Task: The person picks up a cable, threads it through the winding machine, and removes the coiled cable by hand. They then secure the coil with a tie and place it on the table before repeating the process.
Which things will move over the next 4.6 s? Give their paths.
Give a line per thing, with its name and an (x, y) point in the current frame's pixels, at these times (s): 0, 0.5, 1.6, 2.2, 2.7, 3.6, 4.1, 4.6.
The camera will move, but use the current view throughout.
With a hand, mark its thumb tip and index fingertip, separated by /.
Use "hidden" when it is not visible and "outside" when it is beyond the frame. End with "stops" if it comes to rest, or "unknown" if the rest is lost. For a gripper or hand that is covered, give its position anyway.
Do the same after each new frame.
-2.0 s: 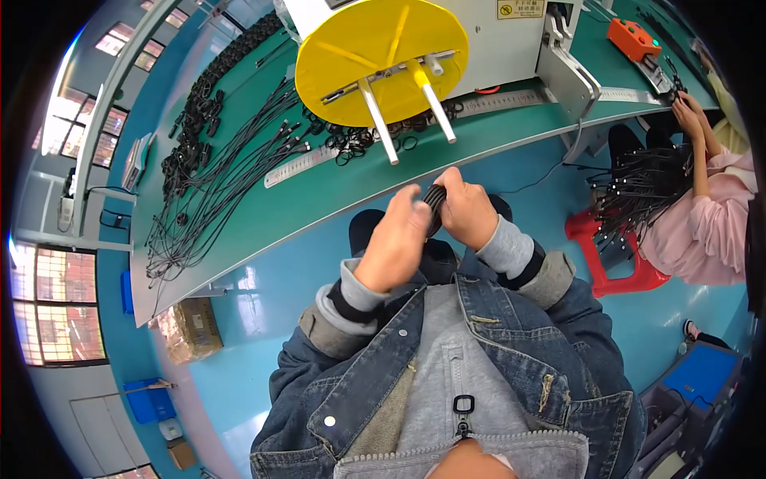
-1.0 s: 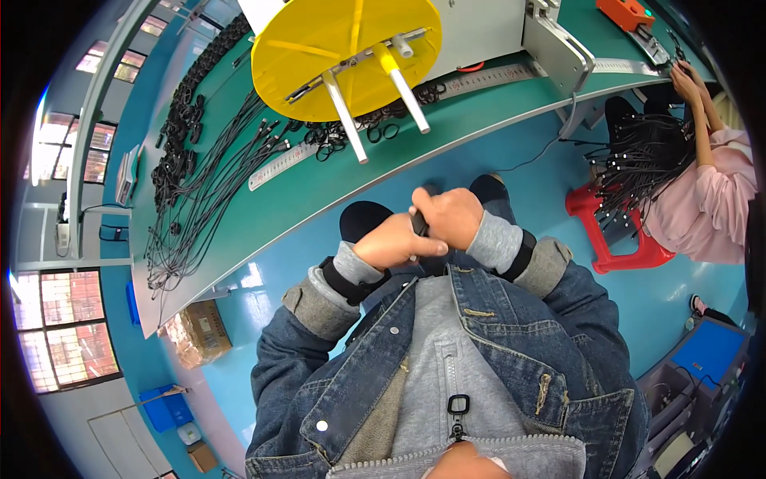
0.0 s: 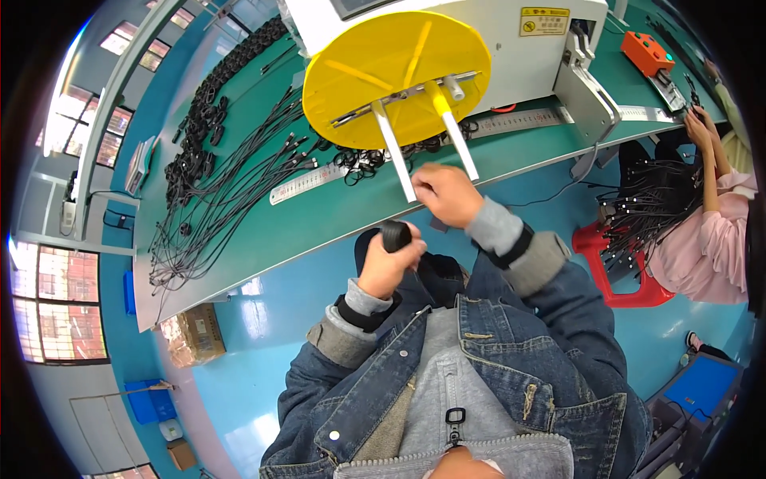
black cable: (395, 236) (379, 228) (415, 251) (361, 317) (156, 194) hidden hidden hidden
black cable: hidden hidden hidden hidden hidden (190, 213) (324, 256) (384, 119)
black elastic tie: (416, 183) (418, 266) (421, 237) hidden hidden hidden hidden hidden
left hand: (421, 244)/(416, 236) (408, 238)/(404, 226) (404, 246)/(432, 242) (408, 316)/(403, 296) (177, 207)/(184, 203) (194, 214)/(190, 211) (297, 257)/(301, 241) (372, 135)/(371, 117)
right hand: (414, 189)/(415, 182) (435, 275)/(429, 279) (426, 226)/(429, 229) (359, 313)/(381, 296) (394, 302)/(404, 294) (422, 306)/(426, 299) (461, 228)/(466, 193) (471, 110)/(480, 101)

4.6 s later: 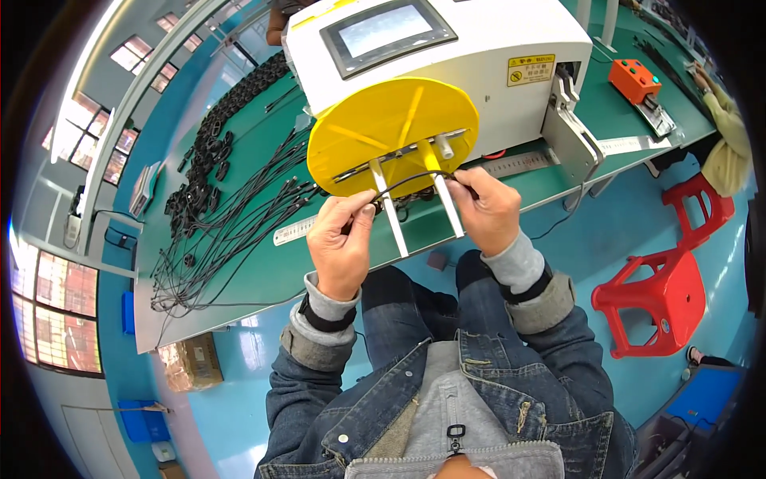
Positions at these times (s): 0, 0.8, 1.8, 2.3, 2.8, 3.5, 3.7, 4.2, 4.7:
black cable: (381, 195) (384, 206) (442, 211) (434, 223) (442, 220) (427, 306) (438, 303) (449, 294) (432, 310)
left hand: (372, 208)/(371, 194) (368, 228)/(360, 209) (433, 237)/(429, 200) (422, 242)/(390, 182) (441, 246)/(425, 207) (411, 284)/(419, 276) (438, 280)/(452, 300) (472, 309)/(463, 317) (445, 331)/(441, 330)
right hand: (450, 184)/(457, 176) (490, 237)/(494, 236) (454, 229)/(464, 220) (438, 235)/(458, 154) (436, 228)/(457, 192) (437, 287)/(440, 276) (443, 284)/(446, 275) (447, 294)/(454, 282) (433, 311)/(429, 299)

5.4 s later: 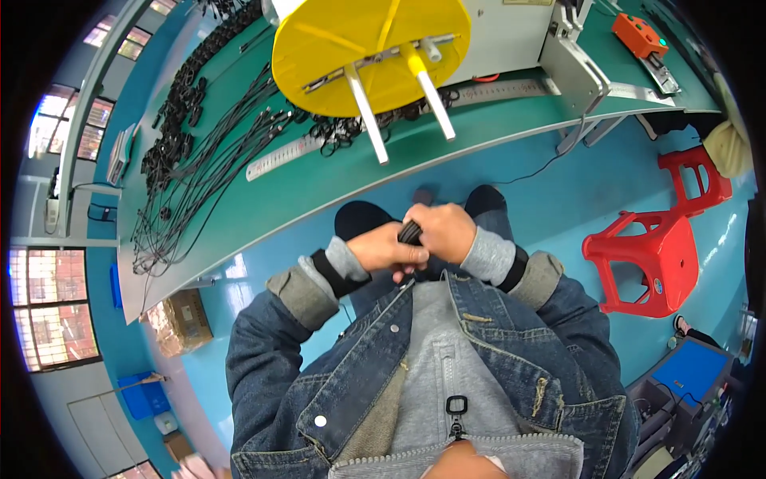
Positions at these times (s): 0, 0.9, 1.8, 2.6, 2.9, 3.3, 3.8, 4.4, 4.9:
black cable: (410, 234) (361, 193) (388, 135) (364, 161) (348, 173) (395, 195) (402, 200) (369, 213) (355, 273)
black elastic tie: hidden (393, 132) (415, 132) (400, 166) (394, 183) (422, 191) (397, 195) (383, 192) hidden
left hand: (428, 254)/(424, 257) (388, 193)/(388, 196) (411, 139)/(404, 131) (390, 167)/(384, 157) (383, 184)/(379, 174) (409, 209)/(401, 192) (418, 220)/(400, 172) (352, 211)/(391, 191) (372, 284)/(363, 261)
right hand: (415, 231)/(414, 218) (393, 140)/(391, 135) (423, 133)/(424, 132) (409, 154)/(405, 164) (404, 181)/(396, 188) (414, 217)/(411, 181) (403, 227)/(396, 181) (395, 182)/(393, 182) (327, 292)/(343, 264)

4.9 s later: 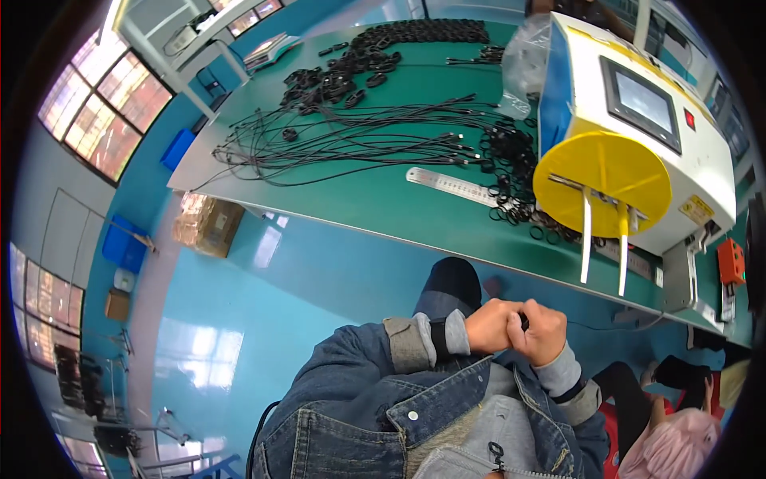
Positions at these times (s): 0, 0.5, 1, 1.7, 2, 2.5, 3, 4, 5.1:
black cable: (523, 321) (364, 84) hidden hidden hidden hidden hidden hidden hidden
black cable: hidden hidden (372, 147) (513, 248) (610, 271) (638, 203) (636, 215) (658, 249) (657, 256)
left hand: (523, 336)/(527, 316) (375, 120)/(372, 125) (386, 158)/(379, 153) (505, 230)/(502, 231) (608, 262)/(611, 254) (636, 207)/(635, 200) (621, 216)/(623, 203) (644, 259)/(661, 234) (649, 268)/(653, 249)
right hand: (499, 322)/(524, 310) (510, 322)/(520, 316) (520, 320)/(528, 313) (612, 317)/(643, 293) (655, 289)/(671, 273) (654, 229)/(661, 224) (642, 279)/(644, 277) (646, 282)/(649, 279) (640, 255)/(664, 244)

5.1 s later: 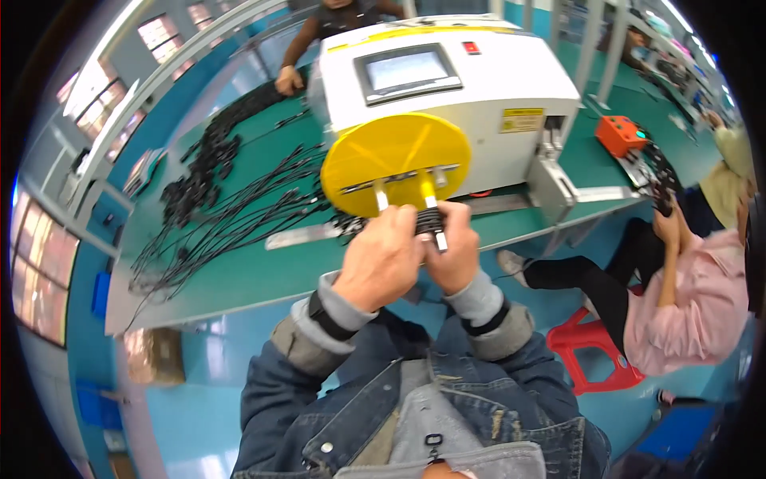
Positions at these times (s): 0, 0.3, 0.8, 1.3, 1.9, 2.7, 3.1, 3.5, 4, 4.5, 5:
black cable: (429, 222) (440, 247) (416, 300) (413, 298) (407, 325) (386, 327) (381, 302) (360, 283) (379, 303) (395, 310) (353, 297)
black elastic tie: hidden hidden hidden hidden hidden (382, 243) (396, 250) (386, 286) (407, 315) (394, 315) (375, 291)
left hand: (419, 240)/(410, 223) (435, 260)/(424, 244) (418, 299)/(412, 289) (415, 294)/(408, 298) (420, 342)/(417, 334) (398, 342)/(395, 343) (397, 313)/(395, 312) (380, 289)/(379, 282) (396, 315)/(393, 309) (405, 325)/(402, 300) (335, 283)/(375, 282)
right hand: (414, 231)/(438, 202) (431, 251)/(449, 232) (420, 292)/(428, 281) (415, 294)/(419, 283) (408, 321)/(408, 307) (393, 323)/(391, 314) (398, 249)/(395, 242) (392, 282)/(391, 290) (403, 324)/(401, 325) (398, 318)/(391, 292) (391, 283)/(387, 282)

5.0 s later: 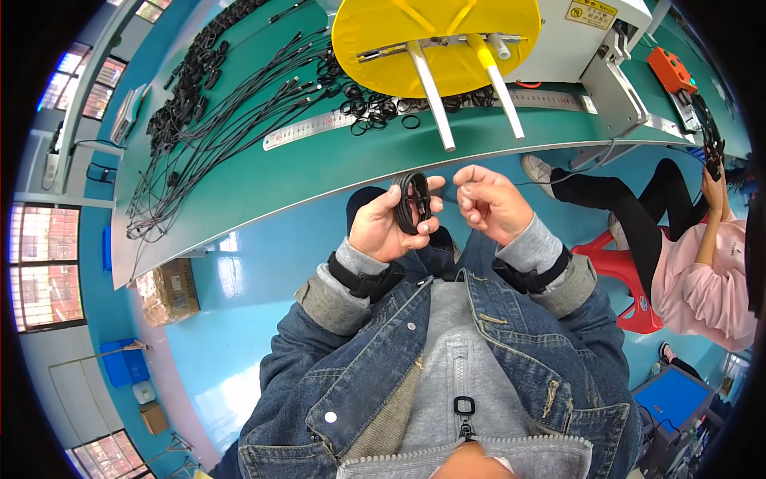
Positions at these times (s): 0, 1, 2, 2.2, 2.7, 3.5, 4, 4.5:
black cable: (413, 202) (164, 141) hidden hidden hidden hidden hidden hidden
black cable: hidden hidden (277, 223) (414, 188) (479, 55) (479, 78) (519, 95) (565, 113)
left hand: (389, 183)/(441, 181) (189, 158)/(197, 156) (255, 207)/(260, 189) (393, 192)/(405, 174) (472, 64)/(469, 53) (447, 104)/(443, 75) (487, 127)/(492, 84) (561, 143)/(575, 87)
right hand: (464, 184)/(457, 182) (391, 260)/(400, 251) (473, 231)/(500, 186) (540, 190)/(555, 164) (540, 74)/(547, 61) (542, 156)/(543, 152) (539, 166)/(540, 163) (556, 139)/(569, 128)

